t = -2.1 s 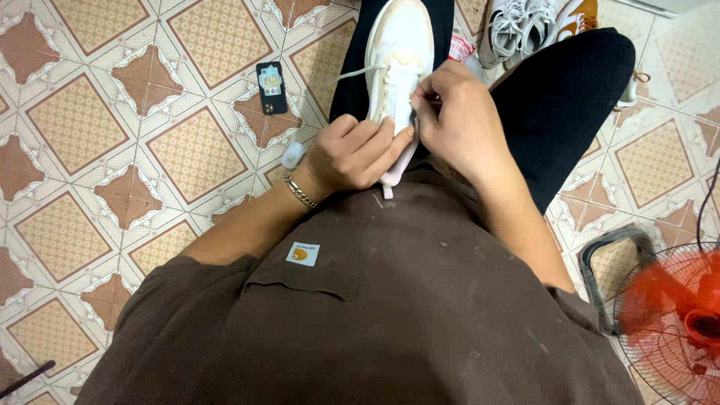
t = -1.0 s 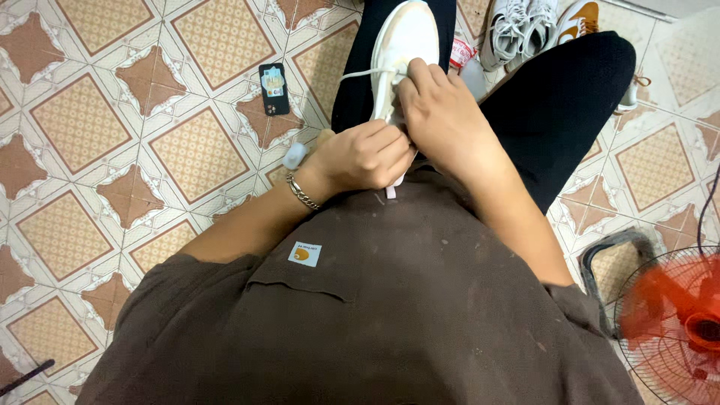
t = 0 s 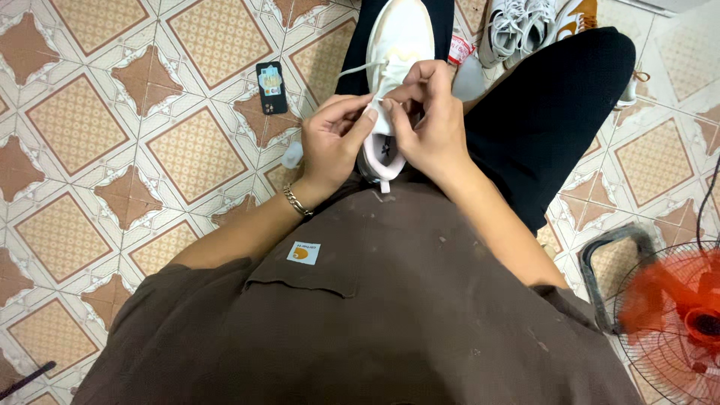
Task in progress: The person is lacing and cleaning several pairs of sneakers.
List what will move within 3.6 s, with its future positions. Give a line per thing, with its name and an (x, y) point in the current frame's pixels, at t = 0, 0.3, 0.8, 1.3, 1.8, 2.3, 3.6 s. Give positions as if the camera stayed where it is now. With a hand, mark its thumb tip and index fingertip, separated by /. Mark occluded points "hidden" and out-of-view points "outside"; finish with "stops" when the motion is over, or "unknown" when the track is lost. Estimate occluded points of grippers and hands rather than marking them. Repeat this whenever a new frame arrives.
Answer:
white shoelace: (385, 70) (384, 70) (378, 76) (369, 97) (375, 95) (394, 68) (420, 117)
left hand: (373, 112)/(373, 100) (355, 100)/(375, 100) (340, 78)/(341, 82) (16, 58)/(42, 60) (171, 12)/(154, 0) (418, 116)/(416, 122) (389, 105)/(382, 88)
right hand: (389, 104)/(412, 88) (392, 106)/(415, 91) (390, 112)/(417, 75) (411, 114)/(453, 63) (406, 122)/(425, 97) (428, 131)/(429, 122) (602, 106)/(581, 111)

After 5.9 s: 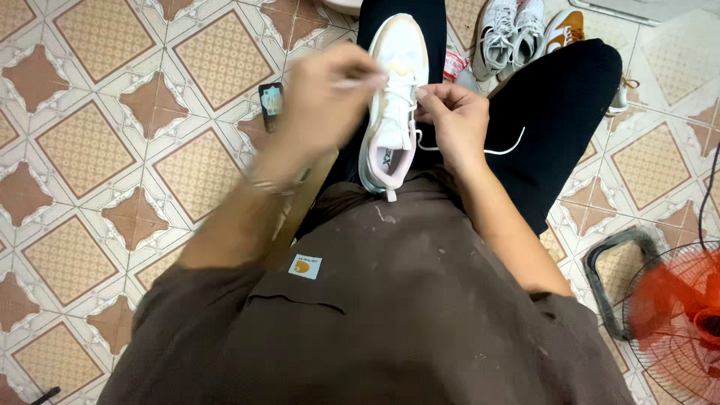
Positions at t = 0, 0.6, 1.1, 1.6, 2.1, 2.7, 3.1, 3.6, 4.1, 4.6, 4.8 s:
white shoelace: (398, 94) (414, 101) (413, 95) (407, 90) (419, 94) (410, 98) (388, 92) (385, 91) (385, 97) stops
left hand: (371, 74)/(375, 74) (414, 101)/(398, 90) (410, 90)/(408, 95) (387, 110)/(399, 71) (386, 107)/(407, 82) (386, 119)/(379, 95) (376, 110)/(379, 101) (377, 106)/(379, 107) (249, 46)/(258, 47) (22, 98)/(17, 121) (21, 90)/(34, 98)
right hand: (419, 91)/(417, 94) (420, 94)/(418, 96) (417, 96)/(421, 89) (593, 85)/(585, 77) outside (507, 74)/(515, 71) (394, 100)/(394, 105) (389, 98)/(391, 107) (390, 125)/(426, 73) (399, 129)/(437, 78) (391, 141)/(420, 121)

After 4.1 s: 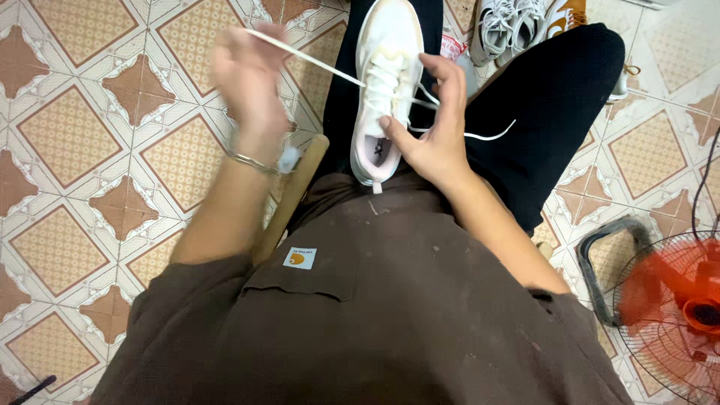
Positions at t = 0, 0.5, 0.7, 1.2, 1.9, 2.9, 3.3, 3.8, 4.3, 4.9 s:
white shoelace: (379, 85) (378, 84) (380, 87) (393, 89) (391, 92) (392, 92) (394, 101) (399, 98) (408, 109) (409, 103)
left hand: (234, 30)/(244, 31) outside outside/(8, 85) (348, 62)/(344, 57) (377, 99)/(374, 101) (394, 106)/(388, 96) (388, 101)/(389, 105) (394, 74)/(409, 57) (402, 105)/(408, 109) (403, 106)/(390, 81)
right hand: (384, 117)/(422, 61) (393, 121)/(434, 67) (385, 133)/(415, 113) (387, 138)/(386, 135) (383, 138)/(382, 142) (379, 153)/(392, 156) (374, 157)/(389, 164) (396, 108)/(407, 101) (420, 108)/(414, 111) (421, 103)/(415, 115)

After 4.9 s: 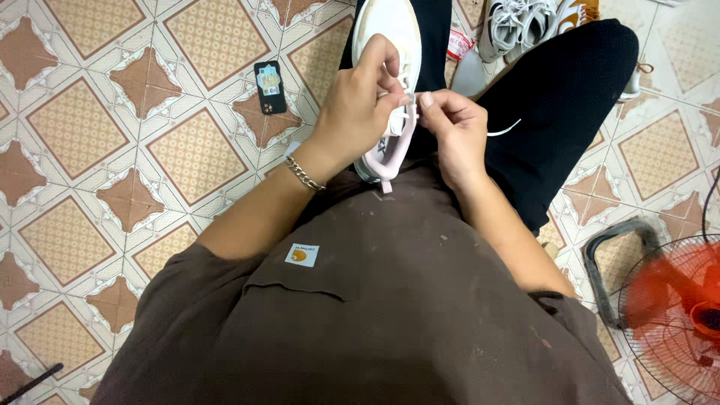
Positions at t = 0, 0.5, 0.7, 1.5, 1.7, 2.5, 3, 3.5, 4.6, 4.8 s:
white shoelace: (409, 97) (403, 97) (398, 92) (400, 93) (384, 82) (386, 79) (386, 95) (387, 94) (386, 104) (397, 98)
left hand: (404, 99)/(390, 73) (391, 113)/(387, 76) (368, 110)/(368, 65) (366, 123)/(364, 114) (360, 120)/(358, 106) (352, 104)/(356, 102) (115, 32)/(127, 34) (358, 113)/(351, 129) (370, 97)/(374, 125) (367, 95)/(363, 113)
right hand: (422, 97)/(416, 109) (428, 89)/(421, 103) (567, 79)/(542, 75) (586, 73)/(605, 55) (393, 110)/(391, 107) (371, 116)/(377, 111) (385, 130)/(416, 100) (427, 111)/(424, 125) (418, 119)/(391, 72) (440, 85)/(439, 55)

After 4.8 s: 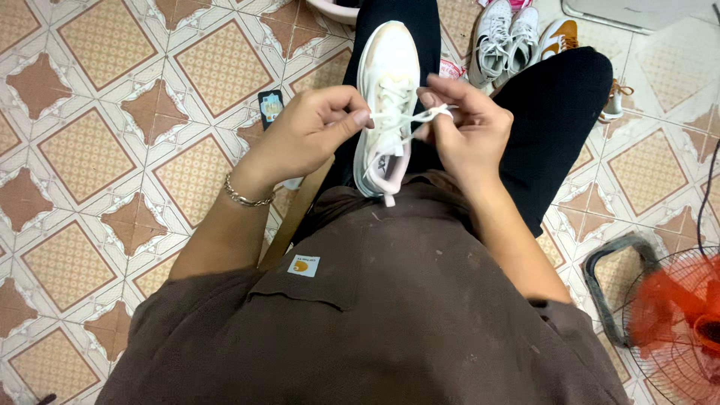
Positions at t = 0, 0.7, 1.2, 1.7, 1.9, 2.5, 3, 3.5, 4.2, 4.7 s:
white sneaker with pink lining: (387, 110) (386, 107) (387, 109) (388, 108) (388, 107) (388, 109) (386, 110) (399, 98) (612, 64) (547, 203)
white shoelace: (396, 117) (389, 122) (396, 112) (401, 118) (402, 123) (394, 125) (390, 111) (414, 98) hidden hidden
left hand: (368, 114)/(365, 130) (375, 111)/(383, 111) (382, 109)/(395, 104) (392, 114)/(389, 99) (401, 126)/(396, 127) (389, 115)/(383, 112) (341, 91)/(340, 100) (388, 101)/(385, 77) (385, 70)/(338, 11) (418, 22)/outside
right hand: (434, 106)/(432, 79) (443, 129)/(433, 140) (412, 107)/(411, 95) (401, 124)/(412, 108) (413, 110)/(415, 100) (382, 142)/(394, 137) (451, 104)/(448, 122) (399, 136)/(419, 90) (595, 83)/(597, 78) (567, 166)/(556, 171)

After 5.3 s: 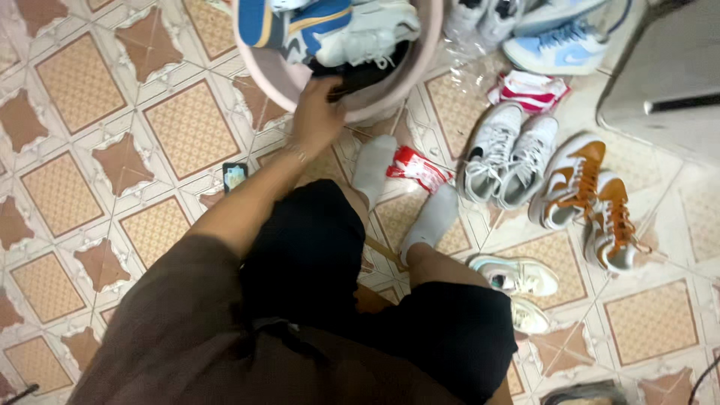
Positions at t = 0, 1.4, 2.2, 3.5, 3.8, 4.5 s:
black slip-on shoe: (335, 83) (409, 25) (375, 43) (373, 55) (327, 148) (327, 148)
red and white plastic packet: (419, 169) (419, 169) (404, 76) (395, 104) stops
left hand: (342, 100)/(339, 81) (390, 93)/(396, 70) (356, 98)/(354, 80) (345, 120)/(355, 89) (305, 190)/(313, 198) (308, 262)/(307, 257)
right hand: (540, 267)/(545, 263) (435, 118)/(431, 114) (415, 84)/(416, 76) (432, 134)/(428, 123) (403, 197)/(401, 197) (439, 223)/(444, 225)

